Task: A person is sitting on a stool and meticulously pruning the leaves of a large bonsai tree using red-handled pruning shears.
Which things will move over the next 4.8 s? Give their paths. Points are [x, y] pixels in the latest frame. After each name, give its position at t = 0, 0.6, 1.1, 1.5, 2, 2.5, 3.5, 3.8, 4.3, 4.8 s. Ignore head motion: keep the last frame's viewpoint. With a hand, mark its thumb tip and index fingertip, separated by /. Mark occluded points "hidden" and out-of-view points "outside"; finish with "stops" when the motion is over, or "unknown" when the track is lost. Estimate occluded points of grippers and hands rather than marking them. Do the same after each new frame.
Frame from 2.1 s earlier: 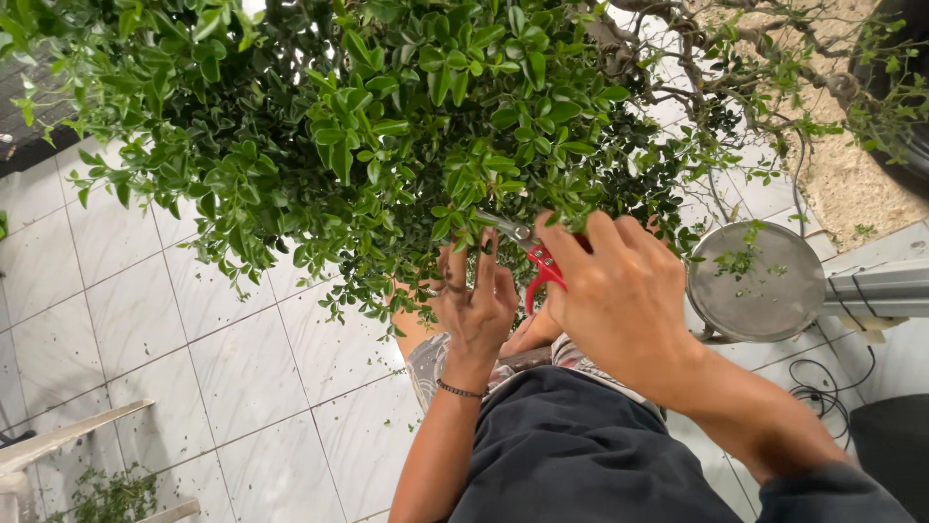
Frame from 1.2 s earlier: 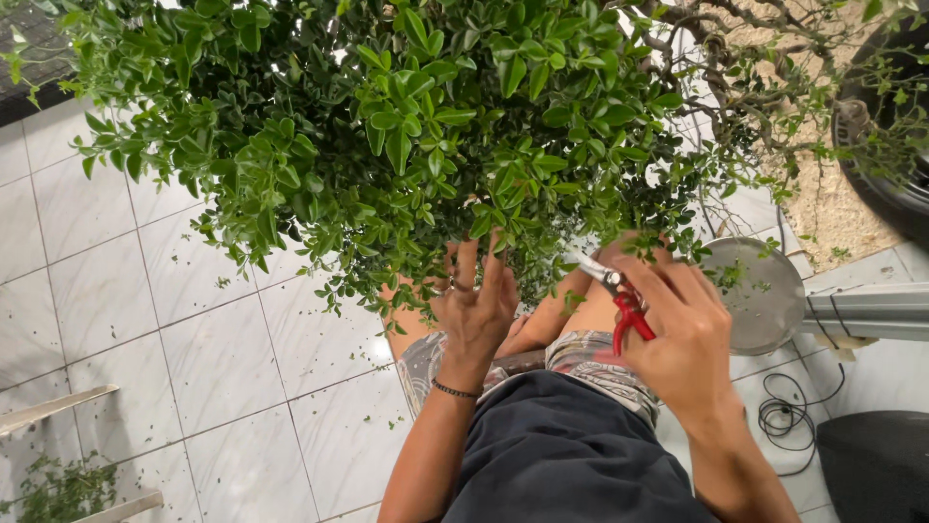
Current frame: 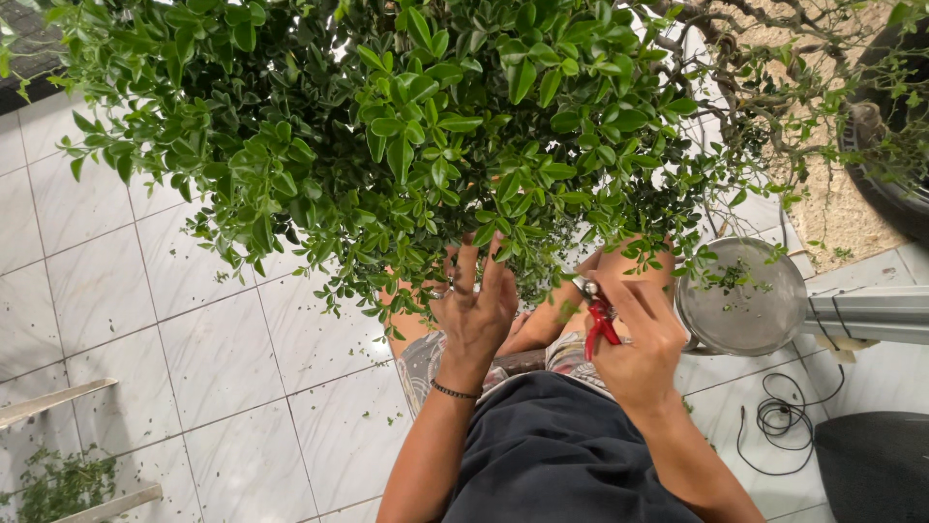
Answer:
red-handled pruning shears: [597, 308] [583, 342] [586, 330] [581, 330] [577, 328] [574, 324] [591, 314] [595, 287] [580, 280] [575, 289]
right hand: [603, 312]/[592, 284] [569, 357]/[553, 354] [559, 340]/[547, 344] [559, 337]/[543, 347] [549, 337]/[538, 354] [552, 333]/[552, 354] [569, 328]/[567, 324] [592, 298]/[592, 268] [603, 290]/[585, 253] [595, 298]/[578, 256]

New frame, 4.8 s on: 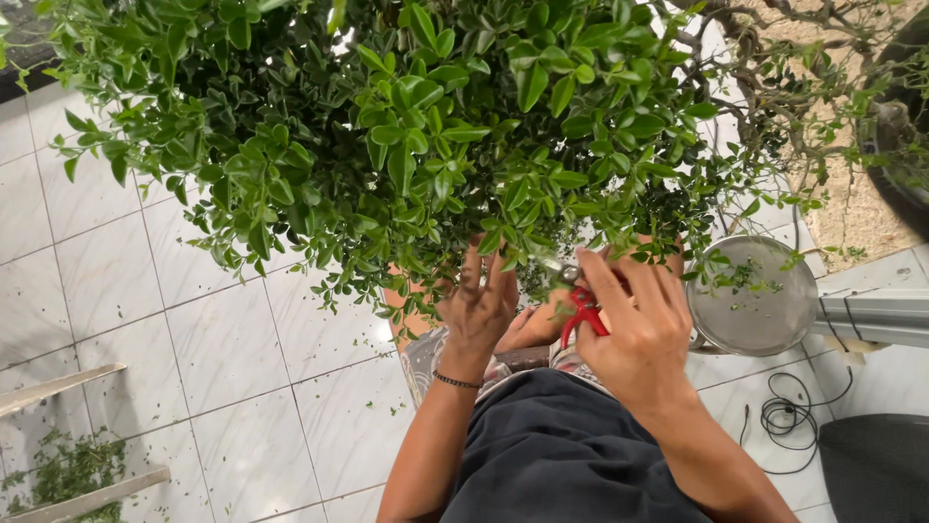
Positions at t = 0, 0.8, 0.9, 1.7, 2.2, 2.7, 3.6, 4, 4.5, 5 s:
red-handled pruning shears: [578, 293] [577, 302] [577, 300] [566, 291] [561, 292] [557, 295] [558, 292] [557, 288] [554, 291] [567, 292]
left hand: [495, 271]/[506, 248] [509, 274]/[522, 247] [505, 268]/[516, 245] [512, 274]/[525, 247] [503, 276]/[523, 249] [507, 278]/[520, 253] [508, 277]/[521, 253] [506, 275]/[523, 248] stops
right hand: [598, 302]/[582, 259] [566, 304]/[560, 337] [569, 303]/[563, 335] [558, 291]/[547, 335] [558, 289]/[550, 328] [564, 301]/[548, 330] [569, 295]/[544, 334] [565, 285]/[543, 322] [567, 296]/[536, 328] [552, 295]/[548, 343]

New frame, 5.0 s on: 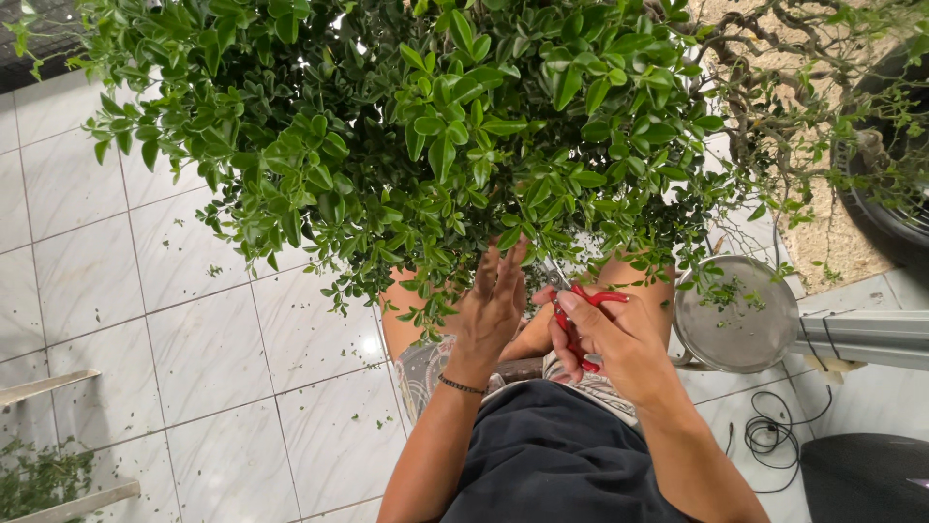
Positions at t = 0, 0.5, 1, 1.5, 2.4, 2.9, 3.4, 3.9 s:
left hand: [512, 280]/[529, 252] [510, 281]/[526, 256] [510, 277]/[527, 250] [516, 277]/[532, 248] [537, 284]/[539, 255] stops
right hand: [561, 298]/[555, 344] [571, 305]/[562, 353] [562, 293]/[569, 349] [570, 293]/[561, 338] [575, 323]/[599, 323] [576, 315]/[598, 312] [588, 323]/[607, 318] [587, 321]/[598, 309]

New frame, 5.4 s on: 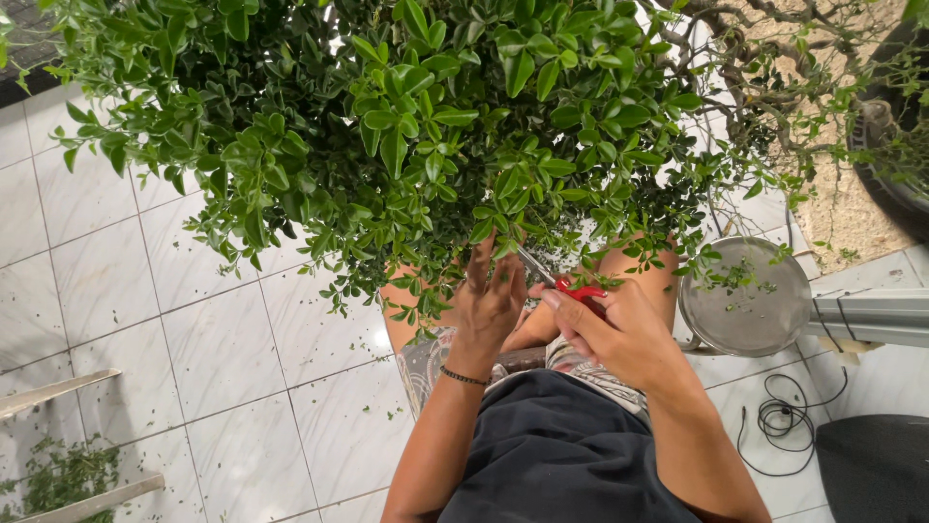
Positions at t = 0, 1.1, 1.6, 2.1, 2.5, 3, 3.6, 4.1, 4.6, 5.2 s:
red-handled pruning shears: [560, 288] [557, 285] [563, 287] [566, 289] [562, 286] [566, 284] [563, 288] [562, 291] [562, 295] [603, 335]
left hand: [508, 269]/[513, 266] [533, 272]/[518, 256] [530, 278]/[514, 260] [525, 270]/[515, 256] [523, 269]/[515, 253] [519, 269]/[518, 250] [521, 273]/[511, 256] [510, 273]/[505, 263] [525, 288]/[517, 248] [504, 256]/[497, 250]
right hand: [550, 308]/[569, 353] [550, 290]/[549, 334] [555, 296]/[558, 342] [550, 300]/[550, 349] [547, 296]/[552, 348] [549, 291]/[546, 347] [548, 301]/[550, 353] [551, 308]/[561, 357] [551, 313]/[554, 357] [594, 347]/[590, 390]

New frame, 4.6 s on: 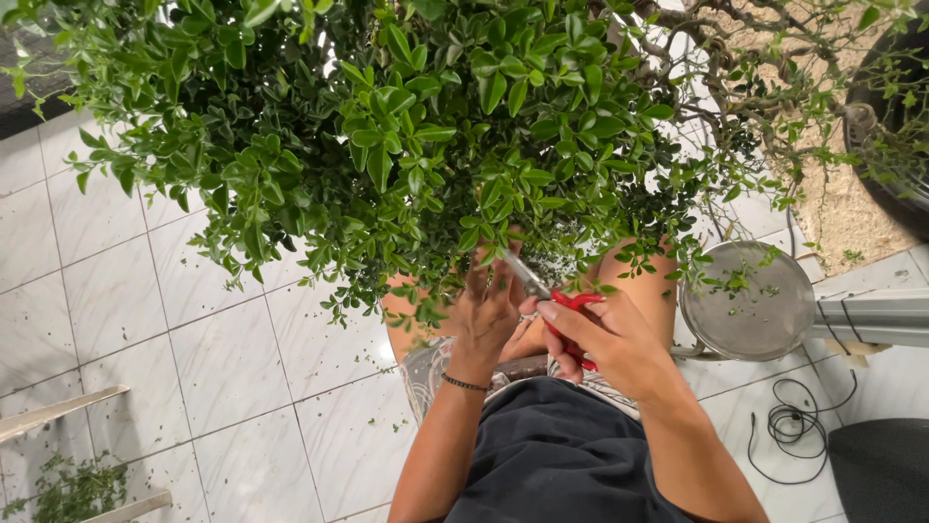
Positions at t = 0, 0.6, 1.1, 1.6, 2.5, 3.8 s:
red-handled pruning shears: [555, 301] [595, 339] [611, 336] [611, 359] [552, 267] [554, 286]
left hand: [522, 296]/[514, 256] [496, 264]/[490, 258] [508, 258]/[503, 267] [485, 333]/[433, 272] [445, 278]/[442, 239] [414, 467]/[418, 461]
right hand: [544, 319]/[549, 361] [586, 351]/[584, 393] [607, 352]/[573, 348] [579, 374]/[587, 326] [538, 277]/[532, 253] [542, 302]/[561, 270]

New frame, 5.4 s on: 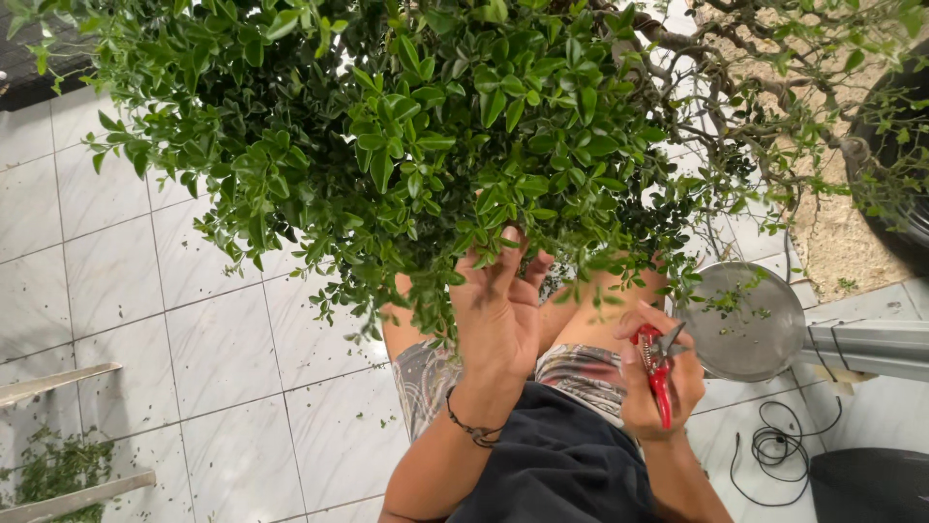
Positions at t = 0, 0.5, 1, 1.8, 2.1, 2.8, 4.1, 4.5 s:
red-handled pruning shears: [656, 362] [595, 342] [591, 317] [538, 287] [561, 272] [560, 312] [532, 320] [551, 305]
left hand: [517, 260]/[483, 250] [463, 263]/[472, 247] [480, 282]/[481, 254] [502, 274]/[498, 260] [482, 281]/[488, 246] [483, 284]/[470, 241] [508, 254]/[503, 248] [514, 262]/[497, 243]
right hand: [633, 354]/[644, 318] [585, 359]/[557, 340] [571, 331]/[568, 349] [515, 282]/[529, 260] [539, 268]/[543, 246] [548, 321]/[548, 303] [522, 323]/[531, 372] [550, 313]/[542, 347]

